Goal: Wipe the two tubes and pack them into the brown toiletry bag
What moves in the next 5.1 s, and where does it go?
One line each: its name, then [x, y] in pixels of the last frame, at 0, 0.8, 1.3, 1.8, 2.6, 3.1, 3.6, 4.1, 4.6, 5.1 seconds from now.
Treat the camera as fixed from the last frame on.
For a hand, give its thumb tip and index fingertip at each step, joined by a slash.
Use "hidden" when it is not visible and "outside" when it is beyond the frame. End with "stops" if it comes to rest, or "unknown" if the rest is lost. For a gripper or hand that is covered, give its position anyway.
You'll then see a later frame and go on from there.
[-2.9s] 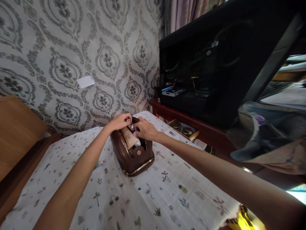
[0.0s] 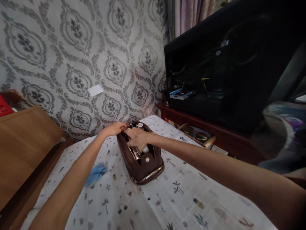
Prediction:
small dark patterned tube: [139, 126] [139, 126] [139, 130] [137, 132] [141, 134] [139, 133] stops
right hand: [128, 145]/[127, 138] [129, 144]/[126, 138] [139, 128]/[137, 126] [135, 127]/[134, 129] [134, 130]/[130, 129] [135, 127]/[135, 128] [137, 128]/[132, 127] [128, 127]/[126, 129] [134, 123]/[133, 126] [132, 127]/[134, 131]

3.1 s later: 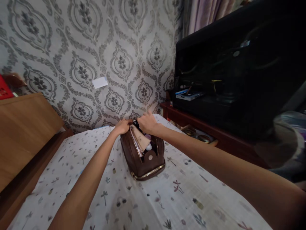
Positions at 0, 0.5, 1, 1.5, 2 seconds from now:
left hand: [130, 125]/[133, 123] [130, 125]/[133, 124] [129, 124]/[132, 122] [127, 125]/[129, 123] [144, 143]/[148, 138]
right hand: [139, 124]/[138, 124] [141, 124]/[136, 123] [131, 122]/[129, 124] [138, 120]/[137, 122] [136, 123]/[138, 127]

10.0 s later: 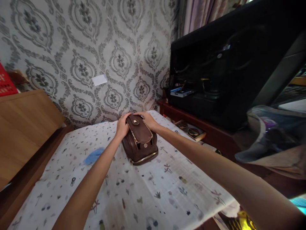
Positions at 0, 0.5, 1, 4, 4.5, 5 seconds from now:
left hand: [129, 120]/[132, 113] [135, 137]/[136, 121] [149, 148]/[142, 129] [124, 113]/[122, 114] unknown
right hand: [137, 120]/[131, 116] [142, 124]/[136, 119] [149, 127]/[144, 124] [137, 141]/[143, 127] stops

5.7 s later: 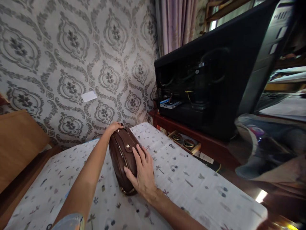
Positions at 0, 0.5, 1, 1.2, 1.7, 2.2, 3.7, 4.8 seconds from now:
left hand: [123, 122]/[122, 124] [123, 122]/[120, 124] [115, 129]/[113, 131] [113, 129]/[112, 130] [118, 129]/[115, 129] [123, 125]/[123, 127] [126, 129]/[126, 127] [112, 134]/[111, 138]

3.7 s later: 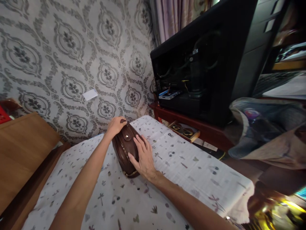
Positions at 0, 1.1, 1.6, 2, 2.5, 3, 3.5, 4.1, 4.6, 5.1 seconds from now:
brown toiletry bag: [126, 148] [126, 148] [126, 148] [127, 148] [127, 149] [127, 149] [128, 150] [130, 151] [131, 151] [129, 150]
left hand: [125, 122]/[126, 121] [113, 127]/[113, 131] [114, 132]/[112, 137] [126, 126]/[125, 127] [128, 126]/[126, 129] [121, 133]/[120, 130] [119, 139]/[117, 143] [131, 130]/[129, 134] [132, 137]/[134, 136] [118, 144]/[120, 147]
right hand: [130, 152]/[132, 137] [129, 153]/[134, 138] [130, 154]/[134, 137] [132, 153]/[134, 141] [131, 154]/[134, 140] [129, 155]/[136, 138] [129, 155]/[137, 137] [136, 148]/[143, 137] [135, 148]/[142, 137] [131, 152]/[142, 136]

